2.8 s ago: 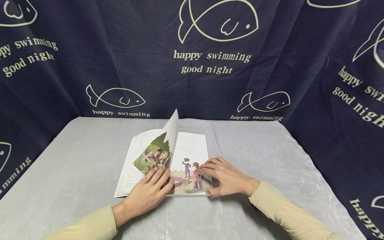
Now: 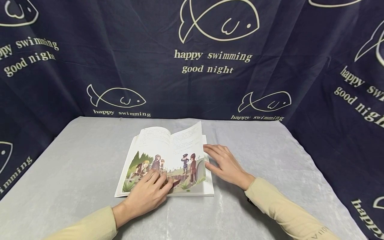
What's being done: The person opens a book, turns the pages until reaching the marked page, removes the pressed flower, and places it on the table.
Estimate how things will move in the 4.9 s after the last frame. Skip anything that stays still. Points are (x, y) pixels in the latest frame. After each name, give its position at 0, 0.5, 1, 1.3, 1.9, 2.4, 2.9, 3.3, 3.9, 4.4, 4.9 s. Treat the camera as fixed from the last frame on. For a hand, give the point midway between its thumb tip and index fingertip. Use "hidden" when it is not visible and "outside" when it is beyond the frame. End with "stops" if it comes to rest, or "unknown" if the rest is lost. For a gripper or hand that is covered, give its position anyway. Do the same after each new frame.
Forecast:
right hand: (207, 156) (204, 156) (201, 156) (200, 156) (199, 157) (201, 158) (202, 158) (201, 157) (200, 159) (199, 161) (197, 162)

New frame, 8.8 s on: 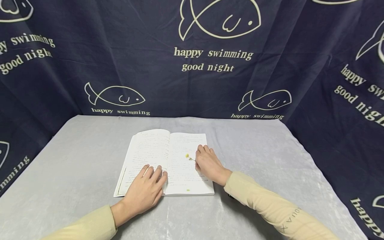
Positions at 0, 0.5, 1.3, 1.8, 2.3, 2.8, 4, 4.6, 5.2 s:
pressed yellow flower: (192, 159) (192, 159) (191, 160) (192, 159) (193, 159) (197, 156) (223, 149) (234, 148) (237, 148)
right hand: (202, 163) (202, 162) (201, 161) (202, 162) (203, 162) (208, 160) (234, 154) (244, 152) (248, 153)

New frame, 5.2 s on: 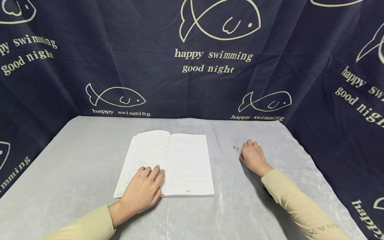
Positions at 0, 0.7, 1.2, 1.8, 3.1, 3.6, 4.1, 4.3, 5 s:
left hand: (164, 180) (164, 179) (164, 179) (164, 178) (160, 184) (153, 184) (149, 181) (146, 182) (139, 174)
right hand: (248, 155) (247, 156) (247, 155) (234, 148) (207, 157) stops

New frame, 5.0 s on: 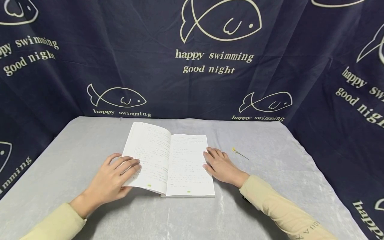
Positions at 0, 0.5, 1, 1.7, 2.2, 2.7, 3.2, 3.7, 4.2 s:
illustrated paperback book: (169, 163) (169, 162) (169, 161) (171, 161) (173, 161) (178, 160) (181, 161) (185, 161) (188, 161)
left hand: (140, 174) (138, 169) (139, 165) (151, 171) (155, 169) (161, 161) (163, 159) (172, 165) (182, 173)

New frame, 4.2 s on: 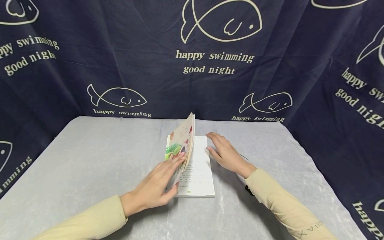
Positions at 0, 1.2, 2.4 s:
left hand: (182, 173) (194, 183) (192, 187)
right hand: (211, 141) (208, 145) (205, 159)

